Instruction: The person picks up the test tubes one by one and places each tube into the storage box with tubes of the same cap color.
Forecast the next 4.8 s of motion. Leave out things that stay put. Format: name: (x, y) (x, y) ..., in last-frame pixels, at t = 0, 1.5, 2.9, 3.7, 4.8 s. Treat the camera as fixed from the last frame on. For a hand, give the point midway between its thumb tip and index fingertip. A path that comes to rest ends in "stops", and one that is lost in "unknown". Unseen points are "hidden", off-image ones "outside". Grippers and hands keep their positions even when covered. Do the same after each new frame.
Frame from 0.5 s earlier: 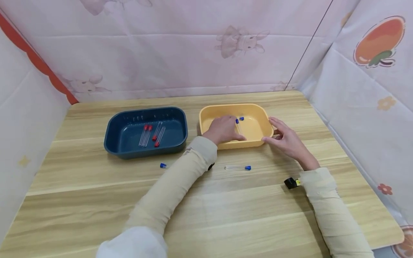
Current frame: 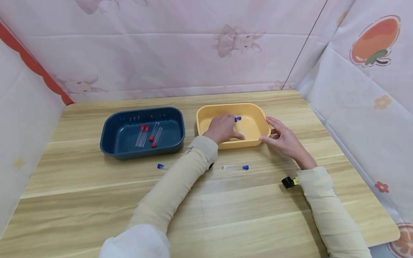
clear test tube with blue cap: (166, 168) (166, 168) (166, 168) (169, 175) (181, 178)
left hand: (236, 131) (207, 139) (172, 169) (171, 175) (186, 174)

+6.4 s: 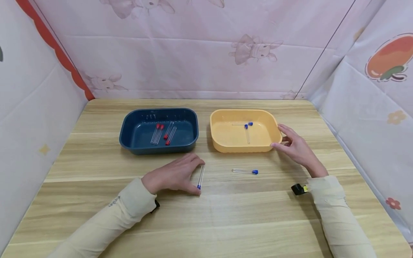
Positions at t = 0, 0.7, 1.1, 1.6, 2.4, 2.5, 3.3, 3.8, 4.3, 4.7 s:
clear test tube with blue cap: (201, 177) (222, 167) (234, 153) (240, 135) (241, 129) (241, 129) (242, 131) (243, 132) stops
left hand: (201, 178) (222, 168) (234, 153) (240, 136) (240, 130) (241, 130) (242, 131) (242, 131) (243, 128) (244, 123)

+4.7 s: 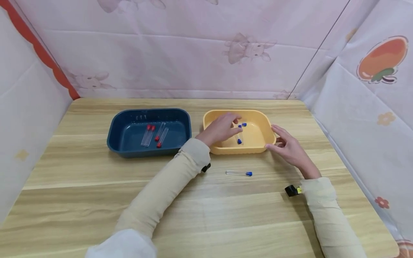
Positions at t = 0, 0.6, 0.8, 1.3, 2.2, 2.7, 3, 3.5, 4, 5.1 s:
clear test tube with blue cap: (239, 173) (239, 173) (239, 173) (239, 173) (239, 173) (240, 173) (240, 175) (242, 178) (245, 179) (244, 181)
left hand: (239, 124) (239, 131) (240, 135) (245, 155) (241, 170) (237, 173) (236, 178) (240, 178) (246, 177) (244, 181)

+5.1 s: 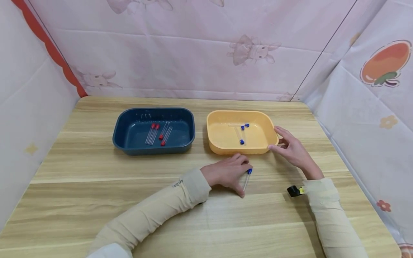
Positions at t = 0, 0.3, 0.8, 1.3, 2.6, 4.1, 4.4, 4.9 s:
clear test tube with blue cap: (247, 181) (246, 181) (247, 180) (246, 160) (238, 130) (232, 135) stops
left hand: (246, 181) (247, 181) (247, 179) (246, 160) (237, 131) (231, 138) (230, 139) (231, 134)

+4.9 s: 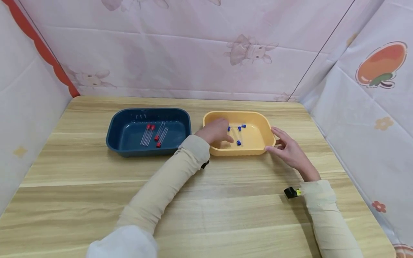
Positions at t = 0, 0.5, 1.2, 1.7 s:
left hand: (228, 135) (230, 125) (215, 139) (187, 131)
right hand: (266, 138) (265, 138) (266, 137) (272, 131)

